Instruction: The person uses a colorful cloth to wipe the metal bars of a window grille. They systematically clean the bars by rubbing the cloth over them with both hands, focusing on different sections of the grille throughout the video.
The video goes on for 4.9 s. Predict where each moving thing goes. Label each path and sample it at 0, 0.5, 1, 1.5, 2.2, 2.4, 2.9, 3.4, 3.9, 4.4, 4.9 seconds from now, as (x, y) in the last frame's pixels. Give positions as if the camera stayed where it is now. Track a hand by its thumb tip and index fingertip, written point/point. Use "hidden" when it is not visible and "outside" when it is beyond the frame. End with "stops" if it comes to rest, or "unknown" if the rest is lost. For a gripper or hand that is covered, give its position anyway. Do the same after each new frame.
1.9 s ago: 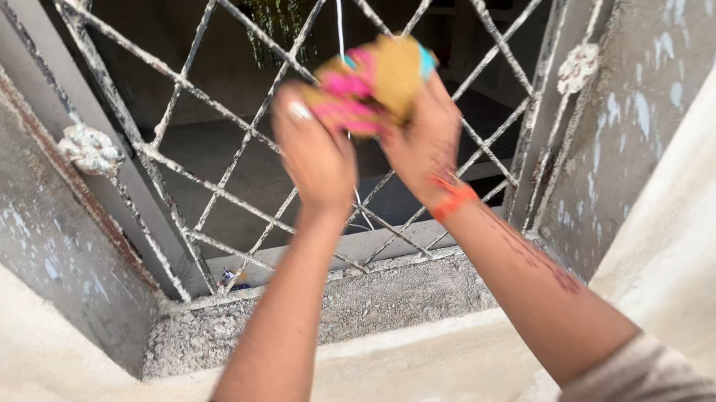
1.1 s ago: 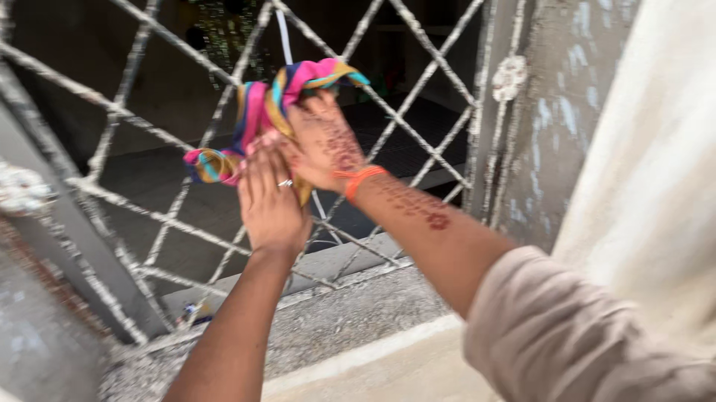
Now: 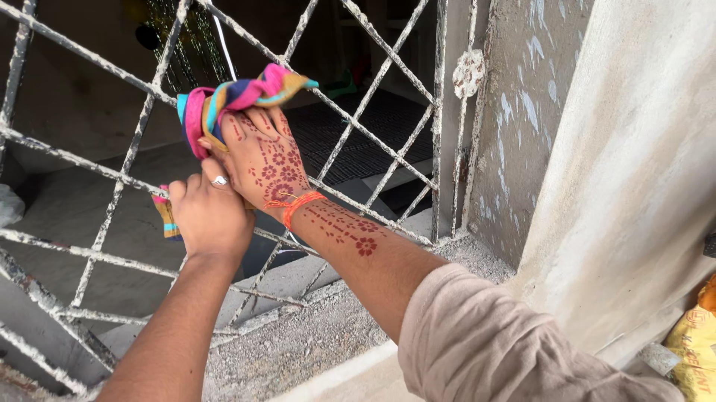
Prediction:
colorful striped cloth: (224, 114) (327, 252) (347, 231) (338, 223) (351, 218) (349, 221) (340, 209) (346, 211) (334, 226) (345, 229) (340, 233)
left hand: (238, 198)/(215, 165) (295, 297)/(302, 262) (343, 290)/(336, 262) (338, 270)/(334, 258) (347, 273)/(337, 264) (347, 267)/(341, 244) (351, 258)/(339, 252) (352, 260)/(339, 244) (344, 264)/(337, 237) (324, 259)/(329, 242) (329, 267)/(325, 257)
right hand: (210, 151)/(226, 127) (364, 267)/(348, 254) (362, 232)/(362, 222) (332, 208)/(349, 193) (341, 207)/(346, 191) (342, 223)/(350, 204) (330, 194)/(340, 183) (340, 201)/(350, 193) (342, 210)/(349, 191) (335, 197)/(343, 192) (335, 197)/(347, 192)

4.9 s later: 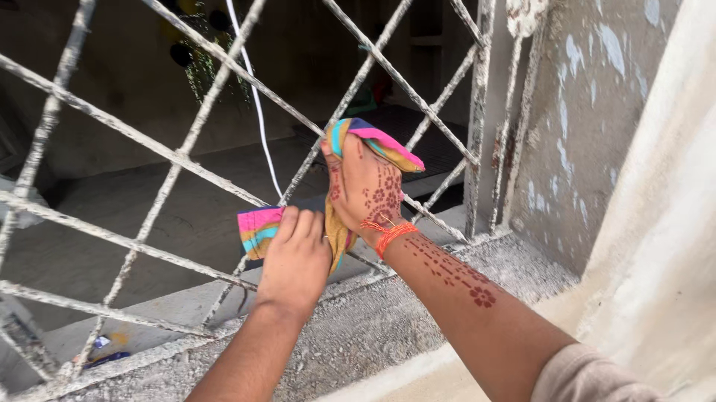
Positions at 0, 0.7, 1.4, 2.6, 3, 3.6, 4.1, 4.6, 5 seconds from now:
colorful striped cloth: (333, 207) (347, 210) (339, 200) (344, 221) (323, 196) (348, 221) (295, 202) (335, 206) (316, 209)
left hand: (319, 254)/(316, 242) (324, 251)/(320, 229) (330, 273)/(315, 251) (338, 276)/(314, 244) (344, 269)/(319, 248) (343, 270)/(318, 250) (338, 272)/(316, 240) (338, 275)/(303, 248) (332, 276)/(306, 256)
right hand: (327, 151)/(344, 150) (361, 192)/(362, 190) (346, 176)/(334, 149) (381, 203)/(380, 183) (331, 165)/(310, 144) (390, 221)/(399, 181) (324, 189)/(315, 153) (376, 157)/(392, 132) (337, 184)/(328, 150)

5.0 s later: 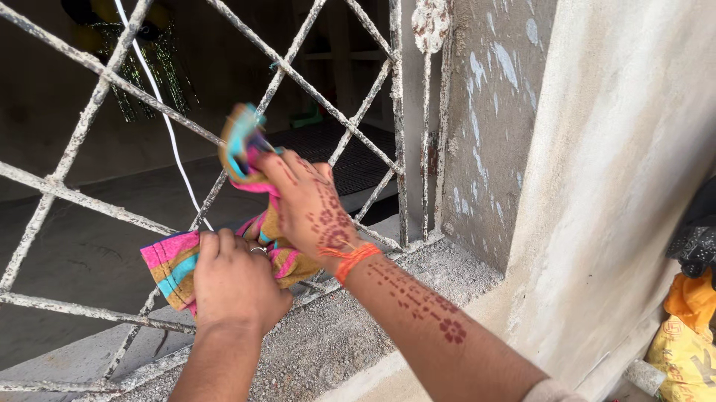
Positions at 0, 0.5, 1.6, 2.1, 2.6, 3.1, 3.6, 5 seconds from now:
colorful striped cloth: (255, 226) (263, 204) (253, 197) (252, 188) (251, 193) (250, 189) (260, 190) (272, 211)
left hand: (278, 292)/(249, 274) (226, 245)/(235, 204) (229, 216)/(208, 183) (266, 204)/(231, 206) (238, 213)/(217, 192) (256, 211)/(219, 196) (261, 201)/(231, 190) (248, 221)/(215, 183)
right hand: (276, 198)/(262, 165) (283, 193)/(289, 168) (280, 206)/(285, 172) (283, 196)/(292, 165) (291, 214)/(286, 175) (284, 214)/(289, 178) (297, 204)/(299, 188) (323, 242)/(346, 209)

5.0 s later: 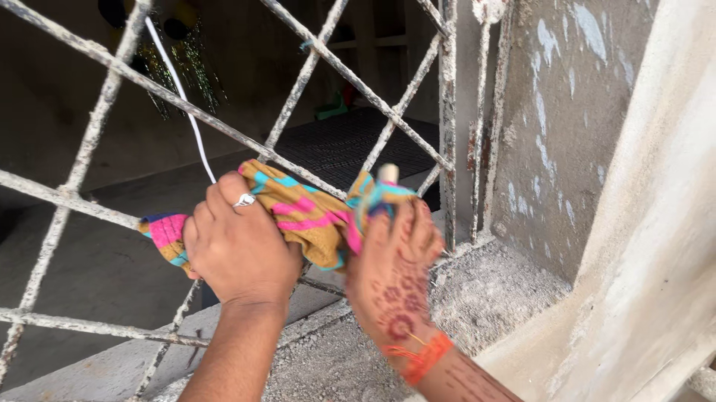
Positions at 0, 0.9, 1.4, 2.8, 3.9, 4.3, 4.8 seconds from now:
colorful striped cloth: (300, 217) (327, 185) (341, 198) (343, 210) (354, 193) (348, 190) (348, 185)
left hand: (275, 228)/(239, 188) (305, 165)/(284, 137) (357, 190)/(341, 191) (315, 227)/(313, 213) (341, 185)/(334, 191) (340, 187)/(325, 196) (339, 187)/(330, 193)
right hand: (355, 250)/(380, 213) (395, 206)/(411, 186) (373, 246)/(372, 211) (382, 231)/(378, 205) (362, 245)/(376, 214) (362, 241)/(364, 222) (359, 230)/(357, 219)

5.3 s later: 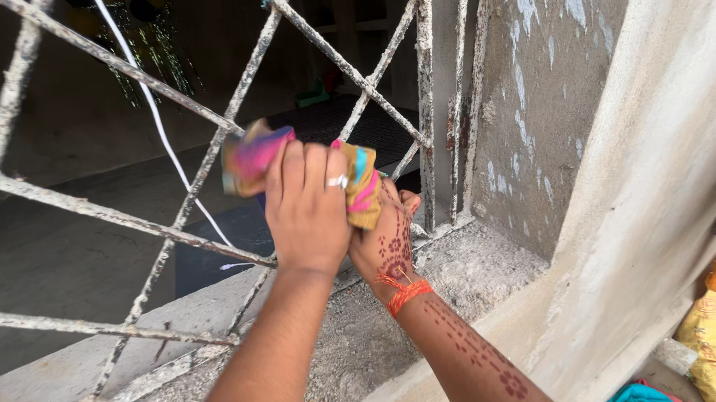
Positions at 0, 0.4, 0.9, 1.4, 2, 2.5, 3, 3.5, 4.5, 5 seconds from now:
colorful striped cloth: (319, 173) (345, 195) (344, 195) (341, 193) (339, 193) (336, 200) (334, 202) (333, 199) (350, 188) (352, 188)
left hand: (339, 177)/(335, 153) (335, 201)/(322, 152) (322, 216)/(283, 161) (338, 210)/(284, 185) (348, 209)/(281, 184) (342, 218)/(278, 187) (334, 213)/(286, 183) (338, 205)/(290, 183) (363, 208)/(305, 178) (348, 204)/(311, 181)
right hand: (347, 208)/(345, 188) (390, 257)/(385, 238) (367, 214)/(384, 178) (412, 159)/(413, 140) (393, 174)/(404, 137) (397, 178)/(404, 160) (387, 195)/(385, 183) (393, 199)/(390, 167) (414, 181)/(412, 162) (409, 200)/(400, 173)

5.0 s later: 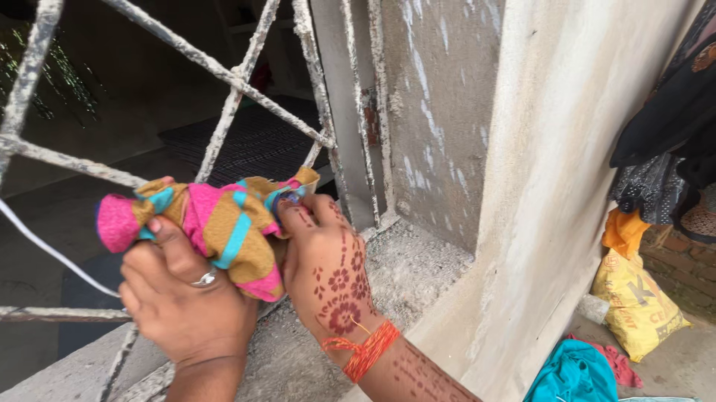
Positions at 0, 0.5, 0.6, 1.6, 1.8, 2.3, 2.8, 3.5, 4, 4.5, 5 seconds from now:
colorful striped cloth: (222, 223) (216, 232) (212, 231) (214, 237) (208, 238) (214, 237) (208, 235) (211, 244) (210, 241) (223, 247) (195, 256)
left hand: (230, 239)/(151, 228) (226, 245)/(138, 235) (226, 247)/(134, 237) (232, 246)/(127, 234) (237, 250)/(123, 244) (235, 247)/(136, 241) (228, 249)/(125, 241) (242, 242)/(128, 246) (245, 241)/(133, 243) (255, 253)/(123, 247) (233, 254)/(136, 251)
right hand: (296, 227)/(281, 198) (300, 230)/(281, 205) (316, 217)/(299, 197) (300, 271)/(291, 249) (304, 272)/(282, 254) (328, 255)/(308, 239) (275, 277)/(268, 253) (306, 255)/(280, 233) (297, 258)/(272, 224) (332, 262)/(325, 251) (249, 260)/(218, 225)

